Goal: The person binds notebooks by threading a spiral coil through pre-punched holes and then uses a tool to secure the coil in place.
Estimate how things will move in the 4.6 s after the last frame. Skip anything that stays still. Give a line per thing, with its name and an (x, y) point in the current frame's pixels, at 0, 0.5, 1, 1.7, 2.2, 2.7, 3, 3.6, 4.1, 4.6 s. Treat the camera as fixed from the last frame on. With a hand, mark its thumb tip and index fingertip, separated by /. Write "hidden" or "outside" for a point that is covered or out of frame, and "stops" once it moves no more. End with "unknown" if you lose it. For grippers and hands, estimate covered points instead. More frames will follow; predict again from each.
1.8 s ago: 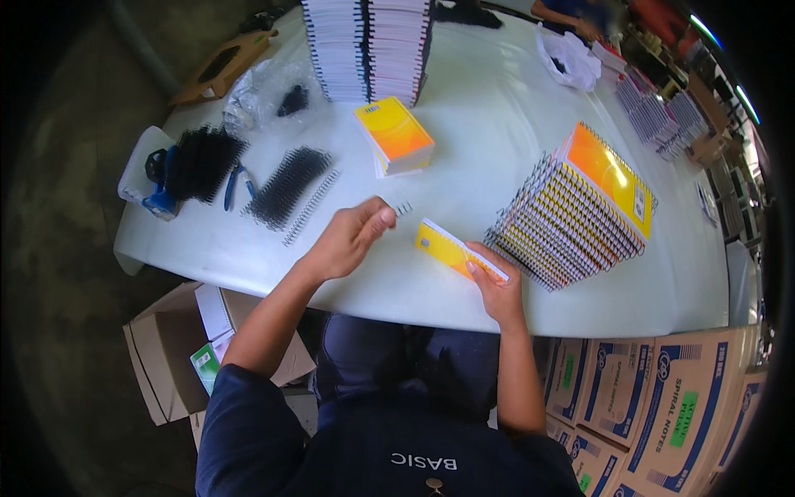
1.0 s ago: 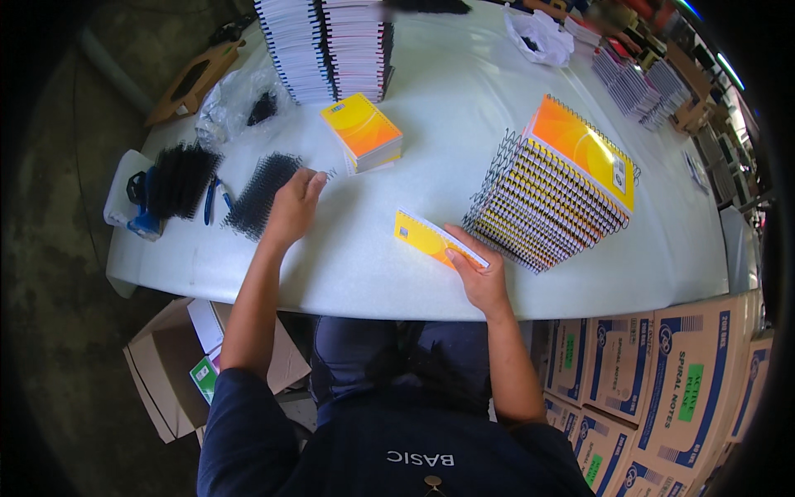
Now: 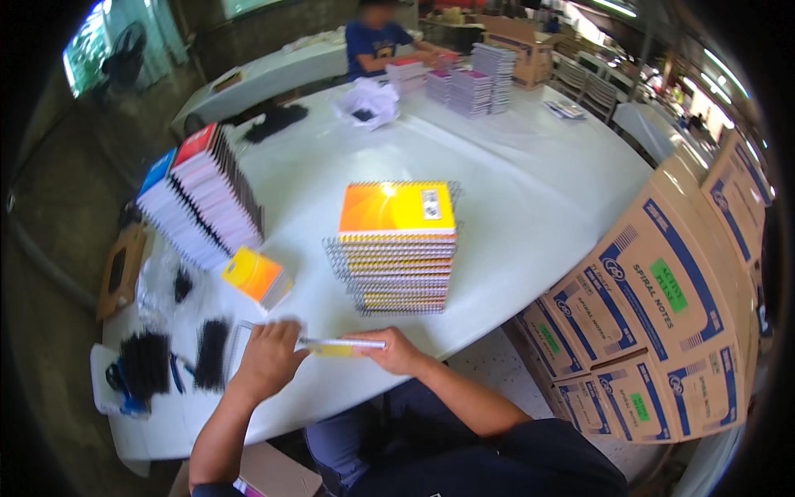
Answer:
yellow-orange notebook: (335, 347) (331, 390) (334, 393) (328, 410) (332, 386) (318, 381) (318, 378) (418, 185) (403, 205) (404, 205)
yellow-orange notebook: (252, 273) (252, 273) (252, 273) (252, 273) (252, 273) (252, 273) (252, 273) (252, 273) (252, 273) (277, 297)
black spiral coil: (263, 331) (275, 376) (298, 384) (305, 380) (310, 377) (310, 378) (311, 376) (403, 207) (394, 230) (397, 229)
left hand: (303, 354)/(297, 337) (301, 378)/(253, 353) (326, 418)/(286, 386) (340, 411)/(289, 377) (365, 430)/(320, 391) (349, 385)/(347, 365) (352, 378)/(350, 366) (362, 227)/(355, 201) (340, 217)/(345, 213) (297, 321)/(291, 306)
right hand: (356, 351)/(344, 338) (349, 393)/(330, 375) (352, 400)/(322, 384) (339, 410)/(314, 401) (336, 399)/(318, 376) (338, 381)/(333, 375) (339, 379)/(334, 372) (465, 232)/(453, 201) (454, 227)/(457, 196) (393, 336)/(392, 309)

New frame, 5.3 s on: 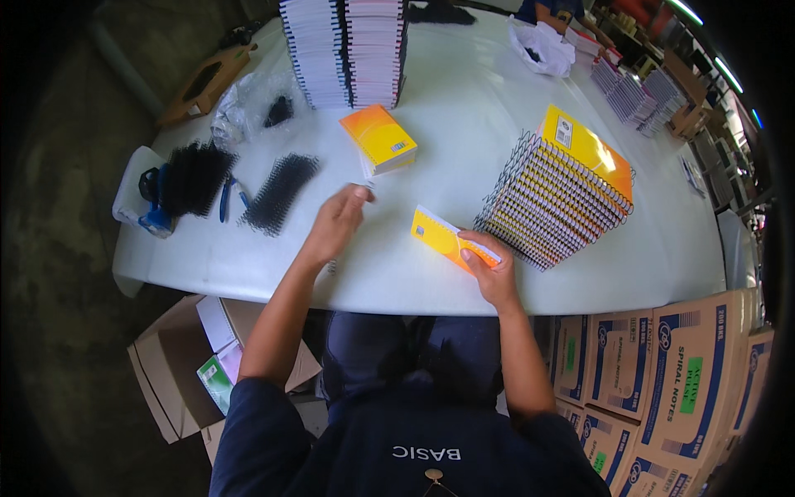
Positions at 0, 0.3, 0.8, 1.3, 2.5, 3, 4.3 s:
yellow-orange notebook: (452, 241) (452, 240) (448, 243) (444, 252) (402, 289) (408, 298) (390, 277)
black spiral coil: (345, 224) (375, 221) (366, 223) (359, 227) (332, 252) (346, 265) (373, 258)
left hand: (365, 193)/(368, 206) (406, 210)/(397, 217) (403, 224)/(414, 208) (397, 225)/(407, 213) (392, 315)/(361, 246) (400, 343)/(388, 268) (423, 321)/(425, 281)
right hand: (465, 254)/(461, 232) (464, 250)/(462, 231) (461, 254)/(454, 237) (455, 263)/(447, 246) (417, 292)/(407, 274) (417, 298)/(402, 281) (406, 288)/(435, 229)

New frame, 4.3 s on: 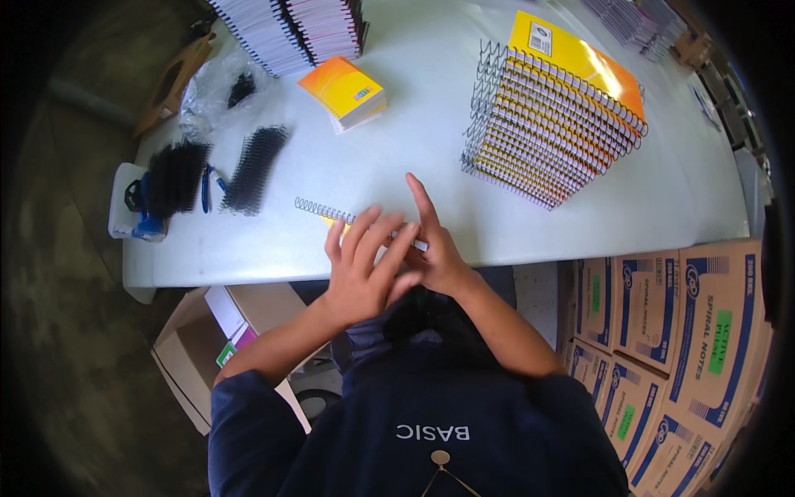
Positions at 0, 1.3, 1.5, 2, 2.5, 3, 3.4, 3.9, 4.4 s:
yellow-orange notebook: (375, 235) (363, 233) (364, 236) (433, 235) outside (586, 61) stops
yellow-orange notebook: (340, 87) (340, 87) (340, 87) (340, 87) (340, 87) (340, 87) (399, 153) (411, 259) (437, 220)
black spiral coil: (350, 219) (351, 227) (352, 232) (417, 208) outside (596, 43) stops
left hand: (417, 280)/(411, 236) (407, 242)/(410, 224) (401, 245)/(410, 228) (441, 226)/(440, 170) (627, 45)/(630, 20) outside (375, 189)/(387, 161) (312, 206)/(325, 193) (295, 141)/(278, 127)
right hand: (393, 245)/(415, 175) (388, 243)/(384, 238) (387, 242)/(386, 238) (475, 233)/(477, 190) (633, 103)/(655, 91) (661, 131)/(667, 111) (499, 187)/(446, 189) (457, 220)/(426, 217) (457, 221)/(455, 202)

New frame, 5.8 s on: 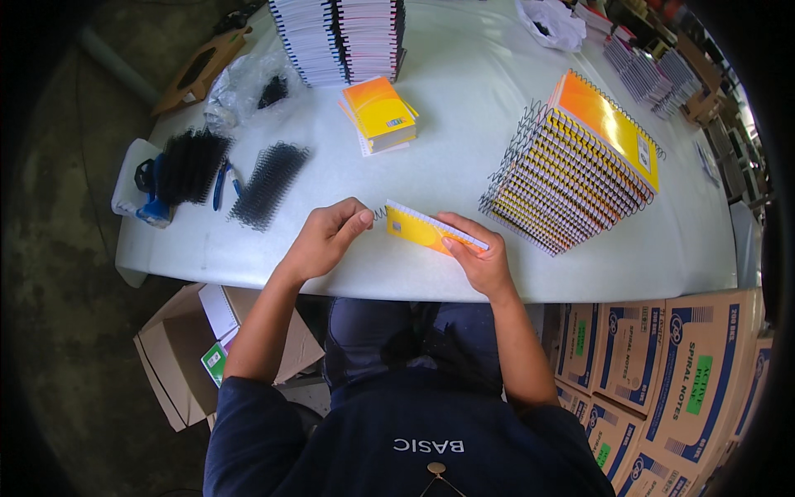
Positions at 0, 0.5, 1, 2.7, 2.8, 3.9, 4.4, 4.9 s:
yellow-orange notebook: (432, 231) (431, 231) (428, 233) (390, 281) (410, 266) (401, 280) (410, 289) (407, 296)
black spiral coil: (340, 231) (333, 235) (340, 211) (319, 252) (329, 242) (331, 231) (347, 236) (359, 251)
left hand: (368, 210)/(365, 229) (368, 193)/(351, 222) (378, 227)/(384, 207) (367, 100)/(353, 85) (379, 119)/(360, 117) (395, 279)/(326, 188) (400, 349)/(385, 272) (415, 341)/(407, 276)
right hand: (447, 241)/(438, 220) (445, 242)/(438, 223) (439, 243)/(433, 225) (407, 284)/(393, 263) (415, 277)/(404, 257) (413, 284)/(407, 265) (421, 288)/(413, 269) (409, 292)/(402, 269)

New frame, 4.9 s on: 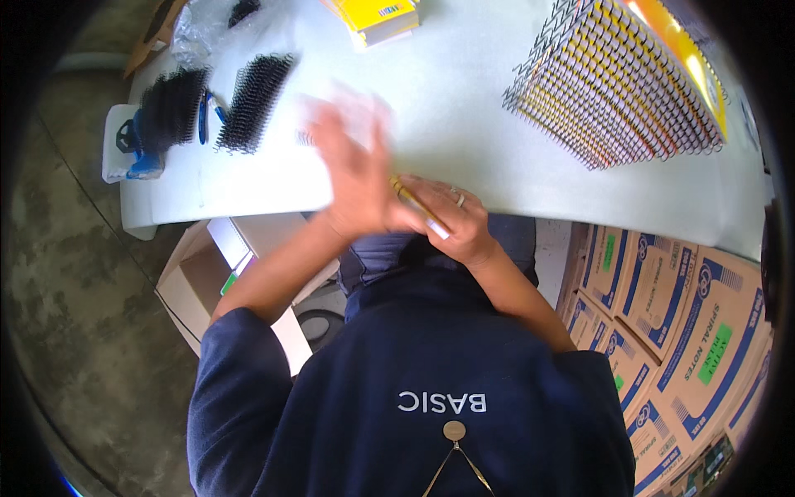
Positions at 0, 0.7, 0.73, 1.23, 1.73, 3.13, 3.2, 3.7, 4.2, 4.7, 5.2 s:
yellow-orange notebook: (417, 207) (422, 168) (424, 170) (414, 164) (417, 165) (673, 39) stops
yellow-orange notebook: (374, 10) (374, 10) (374, 10) (374, 10) (374, 10) outside (366, 15) (428, 135) (433, 126) (435, 124) (439, 118)
black spiral coil: (358, 159) (405, 146) (401, 150) (394, 154) (400, 161) (657, 51) stops
black spiral coil: hidden hidden hidden hidden hidden hidden hidden hidden hidden (264, 104) (327, 118)
left hand: (429, 258)/(415, 185) (444, 270)/(443, 190) (444, 275)/(446, 206) (448, 184)/(466, 161) (467, 181)/(471, 158) (367, 27)/(364, 6) (369, 53)/(372, 30) (368, 129)/(382, 94) (394, 138)/(393, 107) (288, 93)/(272, 86) (335, 88)/(349, 101)
right hand: (420, 202)/(408, 177) (428, 187)/(423, 154) (429, 185)/(423, 153) (432, 178)/(426, 162) (439, 179)/(434, 163) (609, 172)/(617, 126) (562, 154)/(537, 115) (459, 141)/(450, 120) (447, 139)/(462, 121) (452, 137)/(440, 113) (459, 130)/(446, 108)

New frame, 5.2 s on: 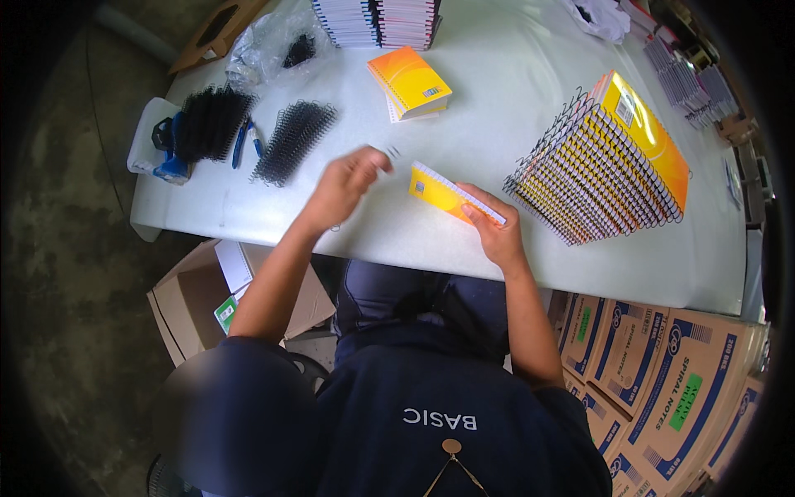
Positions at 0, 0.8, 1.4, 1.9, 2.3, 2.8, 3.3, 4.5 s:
yellow-orange notebook: (452, 195) (452, 200) (437, 223) (407, 257) (417, 257) (395, 268) (410, 253) (415, 229)
black spiral coil: (360, 178) (361, 165) (386, 171) (338, 208) (365, 209) (354, 234) (393, 232) (402, 215)
left hand: (373, 154)/(380, 167) (402, 180)/(401, 166) (415, 266)/(400, 188) (398, 269)/(358, 184) (402, 308)/(383, 231) (397, 283)/(373, 230) (426, 323)/(436, 269) (448, 235)/(451, 221)
right hand: (465, 206)/(458, 187) (462, 207)/(456, 187) (446, 230)/(442, 208) (427, 259)/(413, 238) (424, 261)/(412, 243) (409, 267)/(400, 248) (418, 260)/(416, 229) (435, 234)/(432, 220)

